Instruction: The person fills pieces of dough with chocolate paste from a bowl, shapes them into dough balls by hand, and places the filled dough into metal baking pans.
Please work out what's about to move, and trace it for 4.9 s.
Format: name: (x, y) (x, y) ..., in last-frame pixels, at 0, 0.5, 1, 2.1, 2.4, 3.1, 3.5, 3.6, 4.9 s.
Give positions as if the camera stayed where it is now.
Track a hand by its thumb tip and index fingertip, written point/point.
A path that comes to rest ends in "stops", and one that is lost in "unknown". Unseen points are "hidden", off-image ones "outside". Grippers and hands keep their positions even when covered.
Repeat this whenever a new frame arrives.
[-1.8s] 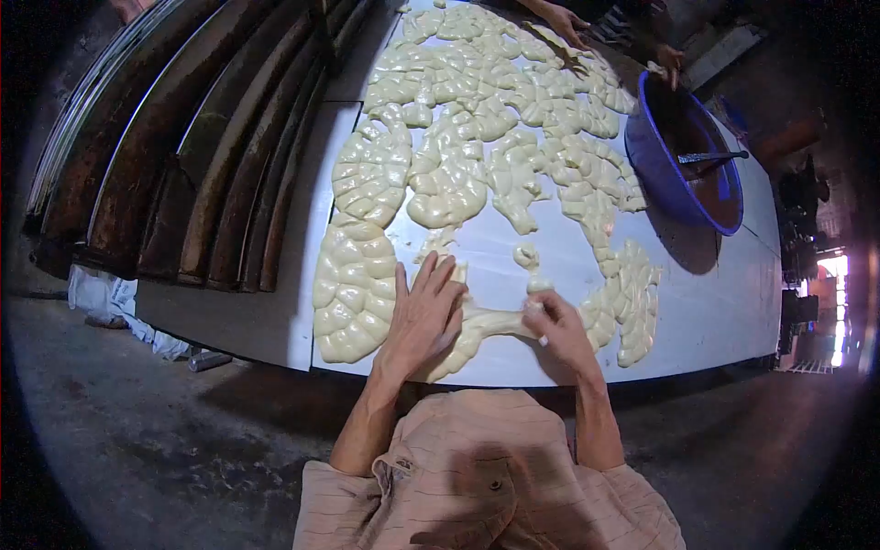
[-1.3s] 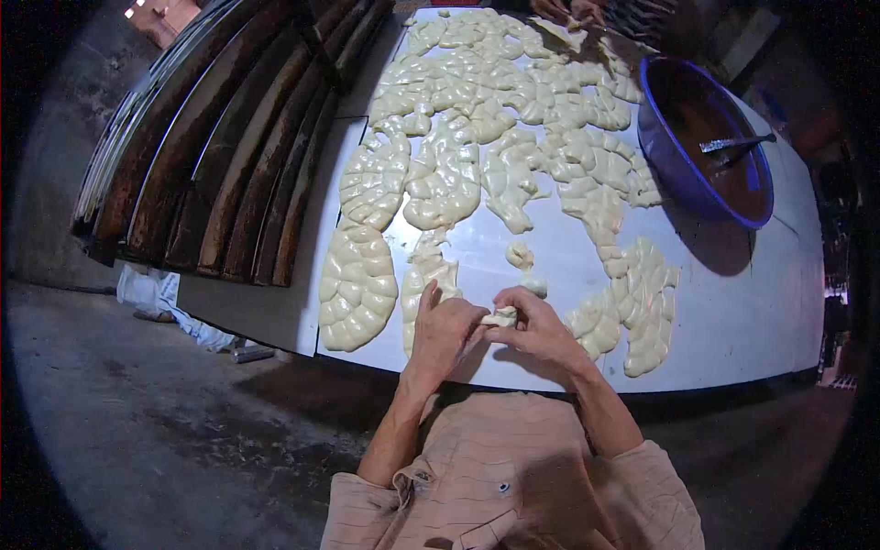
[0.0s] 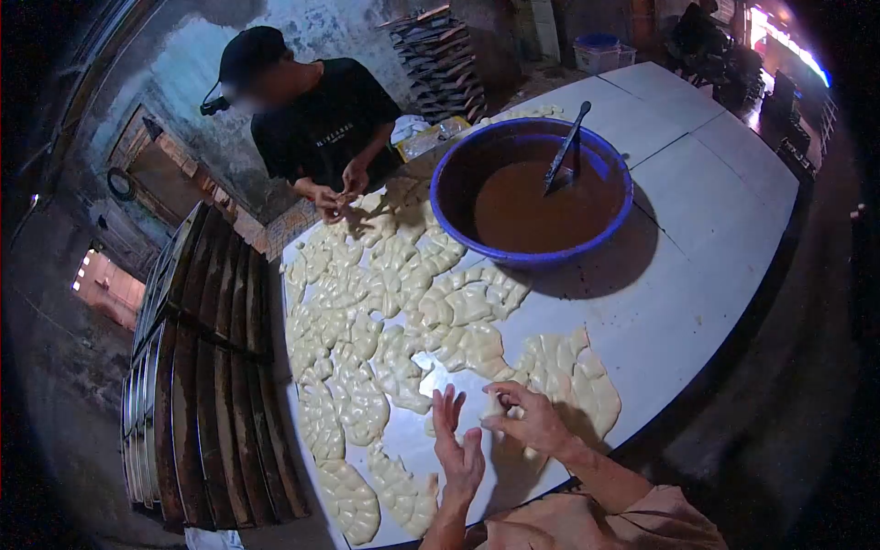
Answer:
pale dough piece: (494, 408) (527, 265) (533, 245) (427, 398) (424, 419) (442, 429) (447, 432) (446, 431) (458, 445)
left hand: (479, 425)/(438, 394) (525, 386)/(493, 355) (484, 421)/(477, 406) (414, 413)/(412, 401) (400, 413)/(409, 406) (429, 434)/(436, 423) (394, 449)/(386, 435) (386, 462)/(377, 449) (418, 509)/(388, 486)
right hand: (491, 423)/(486, 399) (529, 255)/(526, 246) (527, 246)/(530, 244) (426, 414)/(420, 403) (421, 439)/(414, 426) (432, 427)/(438, 417) (444, 440)/(443, 429) (441, 448)/(440, 431) (417, 499)/(418, 488)

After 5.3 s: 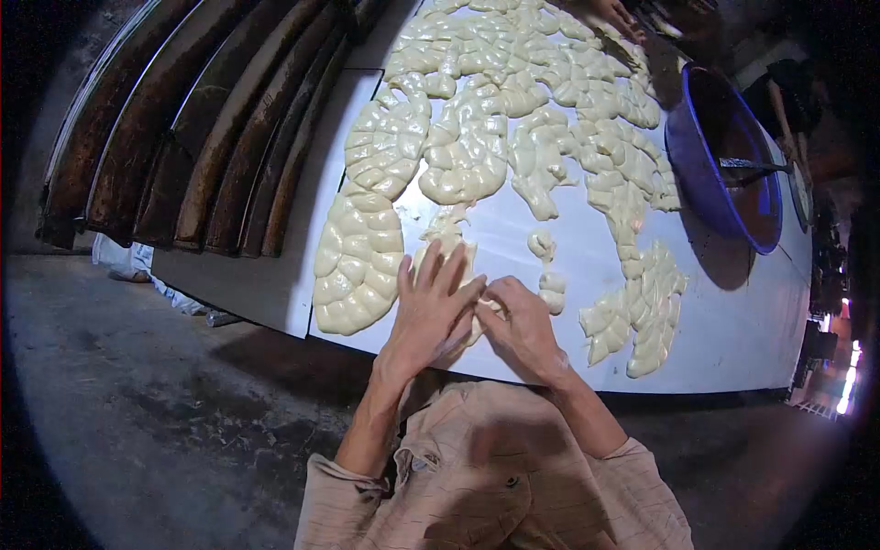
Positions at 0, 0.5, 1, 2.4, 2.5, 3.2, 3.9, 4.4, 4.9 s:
pale dough piece: (477, 319) (525, 344) (555, 361) (762, 234) (765, 204) (753, 212) (620, 246) (605, 250) (623, 262)
left hand: (468, 316)/(476, 286) (459, 316)/(471, 281) (503, 344)/(510, 332) (697, 287)/(687, 244) (663, 273)/(660, 245) (701, 251)/(693, 247) (598, 233)/(600, 226) (608, 229)/(599, 228) (612, 252)/(612, 243)
right hand: (481, 311)/(488, 298) (539, 333)/(536, 320) (549, 373)/(545, 360) (759, 231)/(756, 226) (760, 198)/(755, 194) (754, 194)/(748, 195) (614, 262)/(626, 232) (607, 271)/(610, 245) (621, 260)/(639, 239)

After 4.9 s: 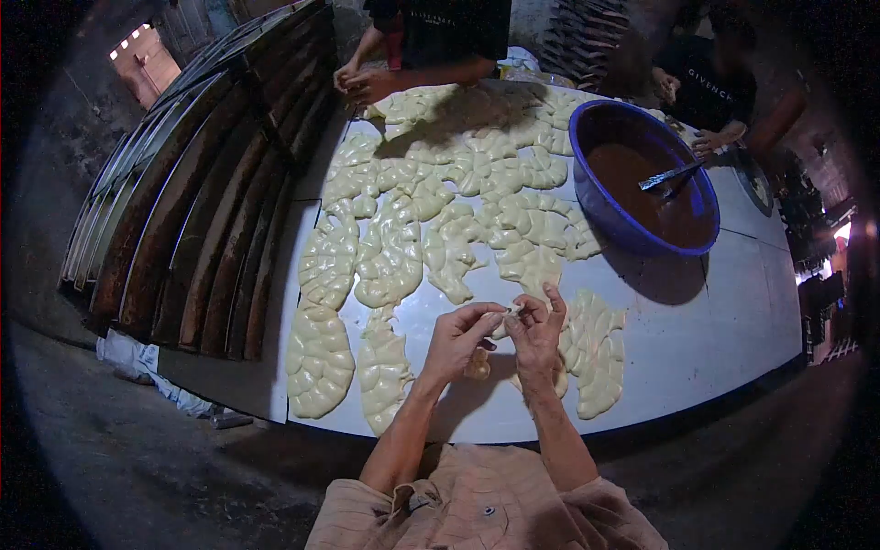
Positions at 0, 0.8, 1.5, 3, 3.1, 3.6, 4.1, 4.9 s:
pale dough piece: (505, 322) (521, 343) (467, 366) (468, 375) stops
pale dough piece: hidden hidden hidden (483, 432) (506, 393) (529, 364) (620, 319) (656, 214)
left hand: (497, 316)/(502, 308) (481, 366)/(479, 331) (458, 383)/(447, 334) (413, 428)/(414, 406) (425, 434)/(411, 390) (516, 373)/(510, 351) (632, 331)/(609, 277) (562, 316)/(559, 301)
right hand: (508, 320)/(525, 297) (527, 349)/(525, 337) (475, 368)/(473, 355) (486, 433)/(474, 416) (521, 405)/(506, 381) (541, 357)/(545, 348) (640, 302)/(628, 294) (645, 196)/(640, 200)

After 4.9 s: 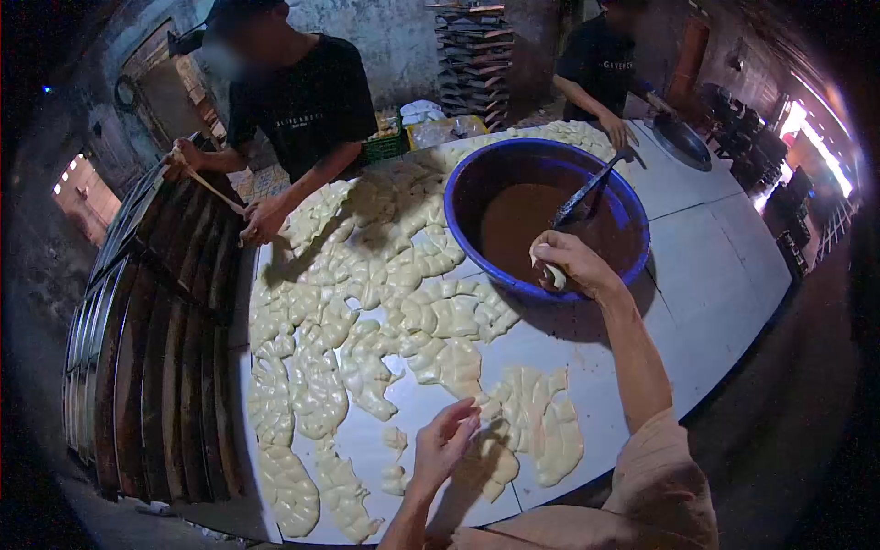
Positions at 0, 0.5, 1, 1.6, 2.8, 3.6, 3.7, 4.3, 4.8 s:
pale dough piece: (553, 272) (438, 403) (377, 427) (380, 454) (399, 485) (388, 481) (388, 481) hidden hidden
small dough lump: (395, 437) (395, 437) (395, 437) (395, 437) (395, 437) (412, 414) (416, 414) (357, 444) (352, 452)
left hand: (473, 419)/(470, 400) (419, 401)/(434, 395) (369, 426)/(375, 413) (375, 453)/(384, 441) (399, 496)/(388, 474) (345, 487)/(328, 467) (341, 484)/(326, 465) (311, 461)/(303, 451) (337, 480)/(332, 468)
right hand: (534, 258)/(532, 263) (449, 392)/(444, 381) (382, 429)/(378, 416) (379, 462)/(385, 453) (402, 500)/(394, 478) (398, 419)/(393, 408) (393, 424)/(383, 409) (339, 459)/(343, 446) (329, 466)/(332, 459)

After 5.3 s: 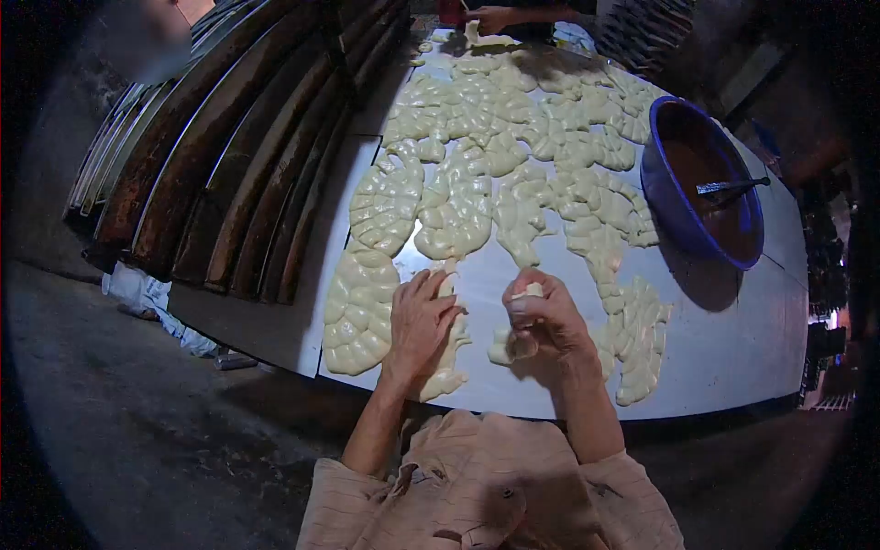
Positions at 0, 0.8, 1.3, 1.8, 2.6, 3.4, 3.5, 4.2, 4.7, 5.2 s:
small dough lump: (528, 294) (581, 300) (686, 277) (683, 223) (589, 277) (563, 292) (564, 302) (568, 332) (543, 344) (548, 336)
left hand: (460, 313)/(455, 299) (575, 311)/(549, 258) (640, 334)/(630, 278) (592, 333)/(585, 305) (581, 268)/(580, 266) (570, 288)/(570, 280) (568, 293)/(570, 284) (558, 333)/(543, 291) (531, 363)/(540, 308) (422, 364)/(417, 353)
right hand: (510, 299)/(510, 295) (581, 309)/(592, 288) (714, 263)/(706, 256) (686, 228)/(685, 226) (600, 297)/(611, 262) (576, 299)/(582, 289) (580, 291)/(587, 289) (582, 339)/(582, 326) (556, 357)/(558, 339) (483, 399)/(489, 377)

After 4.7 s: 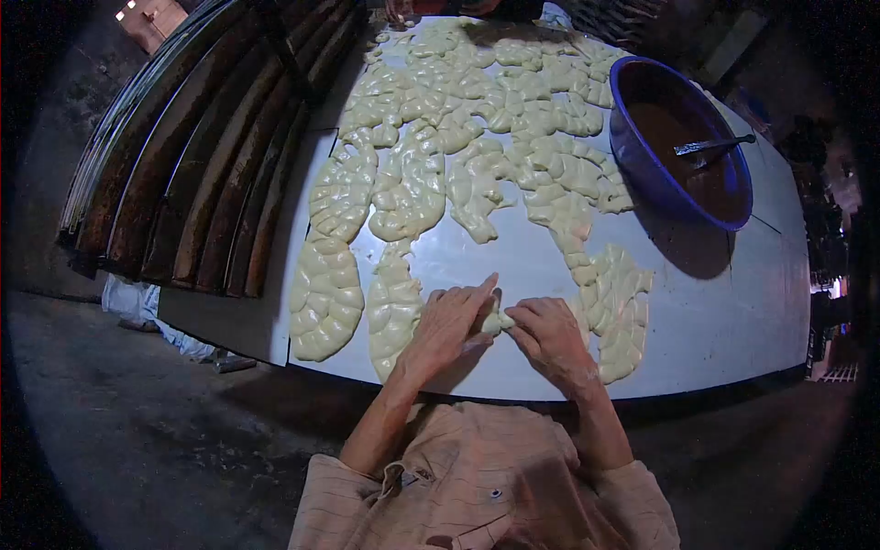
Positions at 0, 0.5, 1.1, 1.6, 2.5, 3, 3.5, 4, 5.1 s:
pale dough piece: hidden hidden hidden (588, 374) (605, 385) (628, 338) (619, 305) (698, 187) (575, 228)
left hand: (490, 340)/(494, 282) (372, 344)/(367, 334) (409, 360)/(405, 347) (554, 358)/(570, 346) (586, 371)/(598, 368) (614, 380)/(623, 314) (628, 305)/(595, 229) (618, 289)/(595, 232) (555, 224)/(558, 224)
right hand: (515, 333)/(516, 313) (438, 379)/(442, 356) (587, 333)/(592, 331) (592, 380)/(591, 373) (600, 380)/(601, 377) (641, 351)/(637, 326) (611, 308)/(619, 292) (707, 178)/(703, 177) (585, 234)/(587, 211)

